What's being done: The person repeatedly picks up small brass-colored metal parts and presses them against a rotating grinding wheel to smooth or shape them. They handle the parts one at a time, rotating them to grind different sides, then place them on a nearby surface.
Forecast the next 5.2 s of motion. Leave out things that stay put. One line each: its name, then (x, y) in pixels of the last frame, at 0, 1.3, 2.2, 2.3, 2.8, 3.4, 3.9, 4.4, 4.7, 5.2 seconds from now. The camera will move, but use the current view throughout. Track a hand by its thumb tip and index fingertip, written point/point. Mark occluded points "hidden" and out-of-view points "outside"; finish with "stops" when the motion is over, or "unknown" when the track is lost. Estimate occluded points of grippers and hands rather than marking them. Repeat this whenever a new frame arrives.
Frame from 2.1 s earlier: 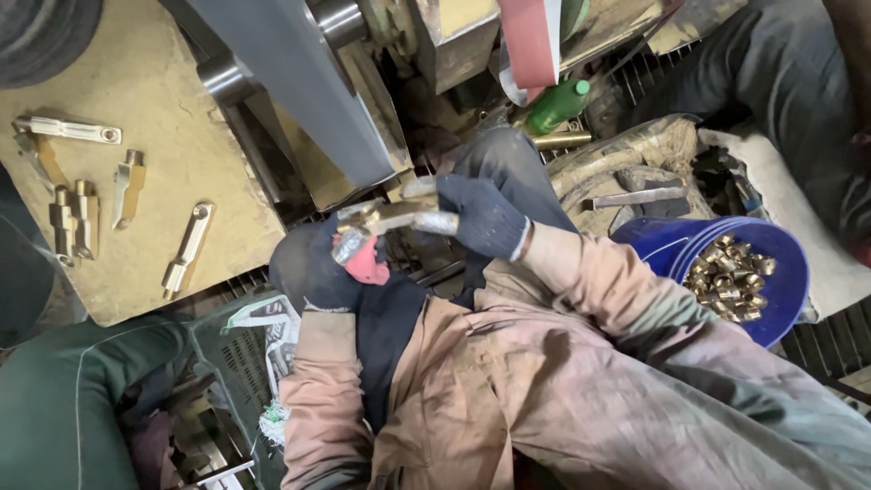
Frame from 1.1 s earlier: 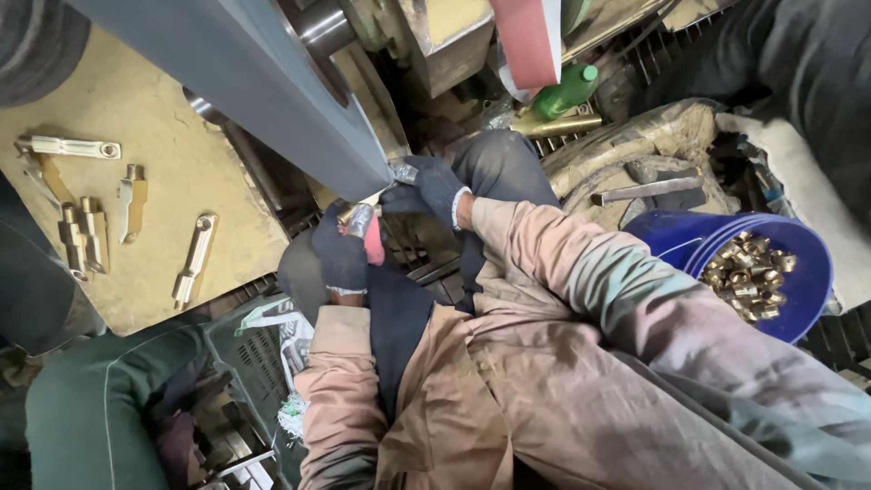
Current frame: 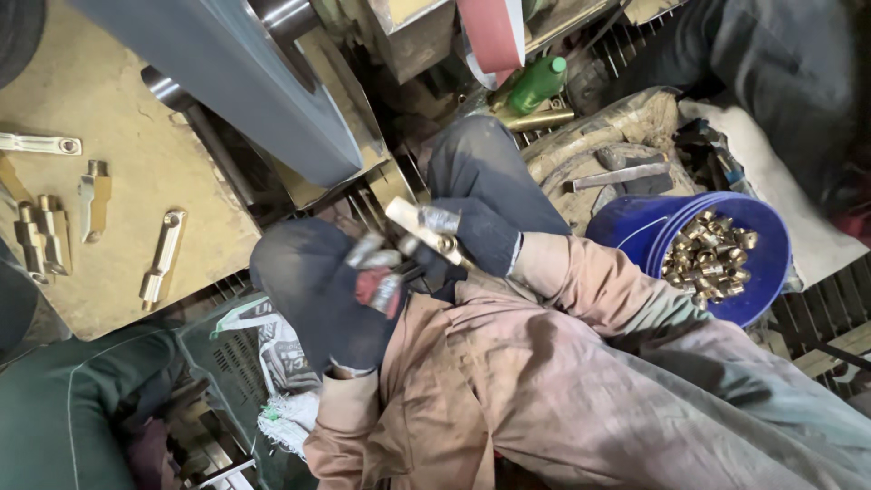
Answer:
brass lever handle: (423, 230) (365, 177) (363, 184) (370, 195) (324, 219) (329, 201) (337, 198) (376, 245) (401, 261) (392, 242)
left hand: (394, 287)/(384, 252) (367, 231)/(347, 203) (391, 231)/(375, 195) (389, 244)/(373, 206) (324, 256)/(312, 244) (298, 214)/(296, 212) (325, 207)/(314, 216) (374, 278)/(351, 264) (387, 287)/(361, 264) (363, 268)/(356, 245)
right hand: (425, 213)/(407, 232) (382, 175)/(367, 158) (375, 195)/(380, 161) (386, 208)/(385, 173) (367, 205)/(357, 203) (354, 182)/(343, 183) (351, 183)/(335, 187) (408, 222)/(386, 207) (430, 260)/(403, 232) (424, 244)/(400, 213)

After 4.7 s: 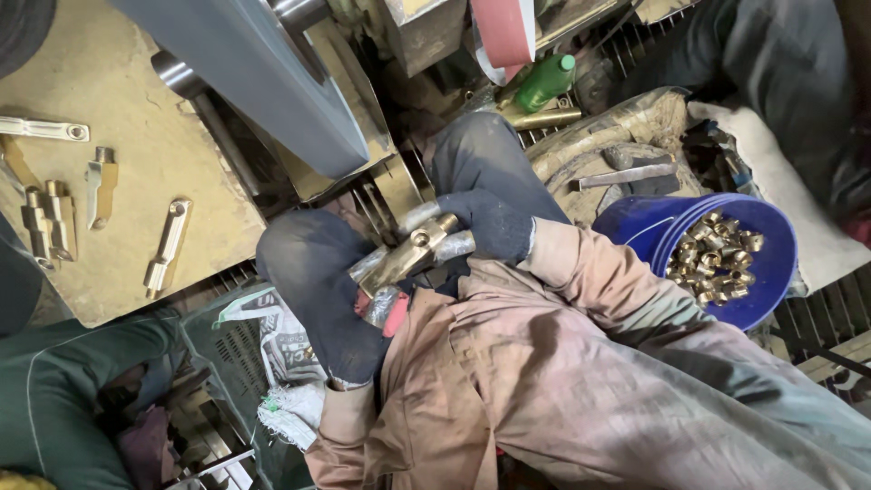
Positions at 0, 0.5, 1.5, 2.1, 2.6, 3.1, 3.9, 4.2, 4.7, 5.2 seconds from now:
brass lever handle: (406, 255) (397, 236) (368, 172) (399, 198) (392, 168) (375, 171) (374, 170) (386, 164) (382, 163) (376, 167)
left hand: (390, 280)/(365, 257) (367, 260)/(360, 237) (376, 211)/(365, 200) (389, 238)/(379, 223) (399, 220)/(383, 197) (390, 219)/(373, 199) (386, 211)/(371, 194) (396, 205)/(383, 188) (390, 203)/(379, 188) (382, 202)/(374, 189)
right hand: (434, 255)/(408, 226) (429, 238)/(406, 206) (385, 152)/(384, 151) (426, 214)/(416, 178) (417, 176)/(410, 150) (390, 169)/(384, 148) (388, 164)/(387, 148) (406, 156)/(411, 144) (398, 155)/(399, 146) (388, 159)/(393, 154)

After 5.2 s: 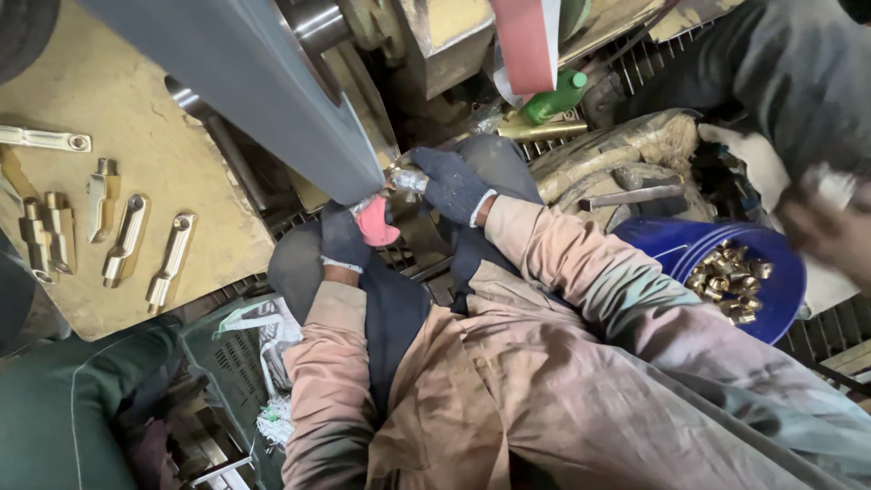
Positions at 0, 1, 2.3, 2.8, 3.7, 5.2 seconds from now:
brass lever handle: (385, 182) (398, 183) (383, 191) (376, 187) (386, 218) (396, 265)
left hand: (389, 216)/(381, 202) (390, 214)/(388, 203) (350, 215)/(364, 208) (365, 211)/(365, 203) (370, 214)/(370, 199) (358, 267)/(356, 250)
right hand: (401, 177)/(405, 172) (423, 186)/(418, 169) (407, 189)/(392, 171) (402, 174)/(397, 172) (395, 252)/(392, 223) (427, 309)/(406, 251)

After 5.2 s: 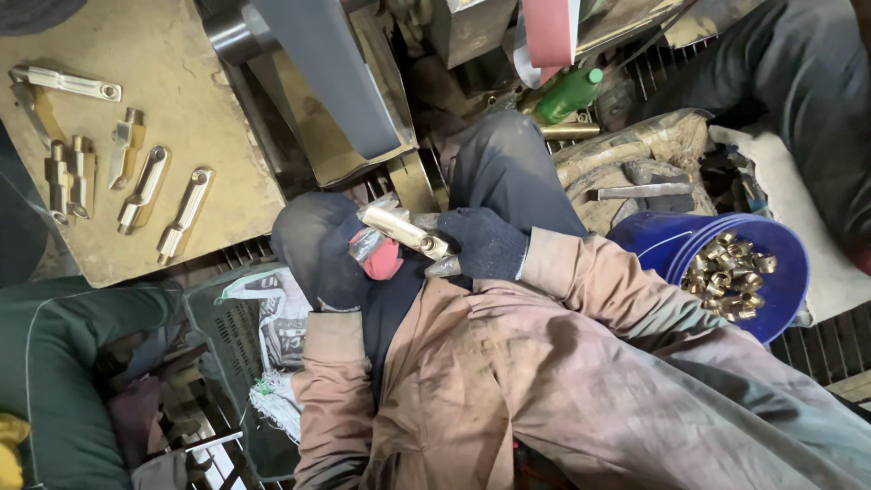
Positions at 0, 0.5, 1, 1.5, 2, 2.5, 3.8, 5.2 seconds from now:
brass lever handle: (404, 231) (399, 232) (399, 231) (402, 228) (413, 216) (344, 245) (312, 382) (320, 376)
left hand: (366, 232)/(366, 216) (350, 227)/(346, 211) (348, 227)/(343, 211) (358, 231)/(353, 213) (386, 242)/(386, 223) (336, 271)/(331, 248) (358, 363)/(348, 377) (127, 170)/(112, 164)
right hand: (431, 275)/(415, 216) (426, 273)/(411, 213) (431, 272)/(414, 216) (431, 262)/(412, 217) (441, 244)/(423, 200) (440, 239)/(416, 210) (435, 232)/(419, 211) (433, 239)/(419, 217)

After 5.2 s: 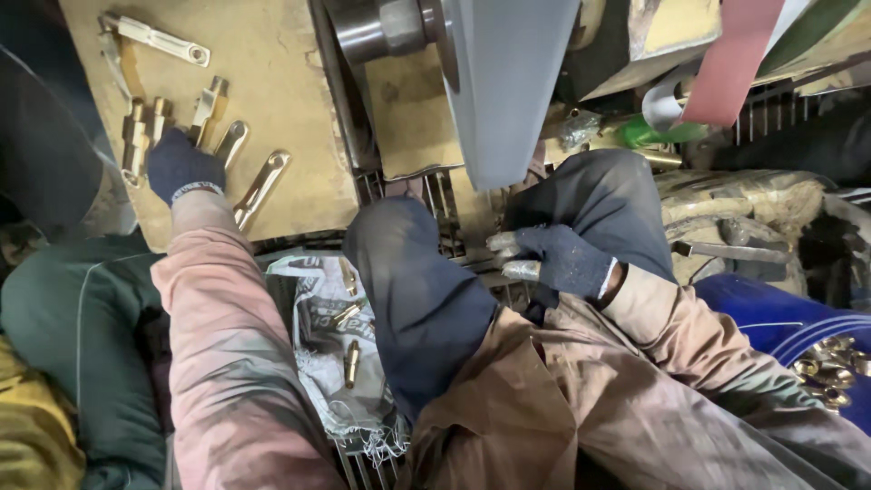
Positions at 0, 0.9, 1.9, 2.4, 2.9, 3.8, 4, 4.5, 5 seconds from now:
brass lever handle: (205, 110) (277, 234) (573, 249) (524, 290) (548, 269) (511, 172) (510, 166) (509, 180) (507, 174)
left hand: (200, 137)/(187, 129) (256, 255)/(269, 251) (406, 293)/(375, 265) (436, 288)/(433, 264) (445, 268)/(440, 248) (461, 185)/(462, 176) (459, 180)/(462, 166) (467, 194)/(456, 182) (468, 198)/(464, 176)
right hand: (509, 269)/(495, 241) (511, 268)/(496, 238) (553, 263)/(540, 234) (521, 308)/(517, 267) (557, 274)/(540, 232) (527, 159)/(520, 151) (524, 151)/(518, 147) (535, 172)/(525, 153) (531, 161)/(521, 149)

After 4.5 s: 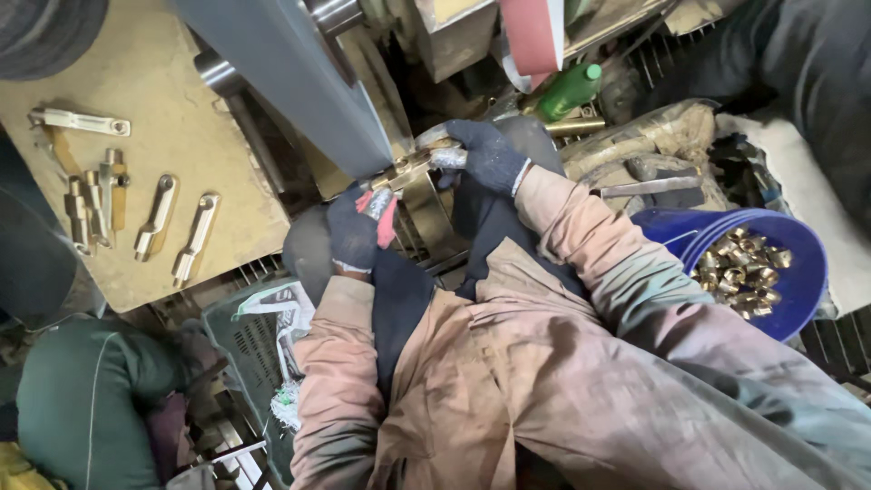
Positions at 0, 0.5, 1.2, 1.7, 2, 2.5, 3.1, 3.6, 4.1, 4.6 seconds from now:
brass lever handle: (407, 167) (406, 165) (400, 172) (401, 212) (381, 184) (382, 182) (377, 183) (411, 216) (455, 273) (423, 225)
left hand: (390, 193)/(379, 186) (395, 197)/(387, 179) (405, 194)/(400, 178) (380, 232)/(379, 215) (360, 207)/(356, 191) (359, 198)/(355, 181) (368, 195)/(359, 181) (420, 255)/(401, 218) (397, 266)/(412, 253) (365, 242)/(370, 238)
right hand: (435, 157)/(424, 142) (429, 148)/(421, 140) (407, 170)/(424, 159) (426, 219)/(418, 187) (408, 176)/(403, 165) (406, 155)/(397, 157) (395, 152)/(383, 160) (431, 211)/(423, 204) (450, 251)/(435, 266) (454, 232)/(431, 202)

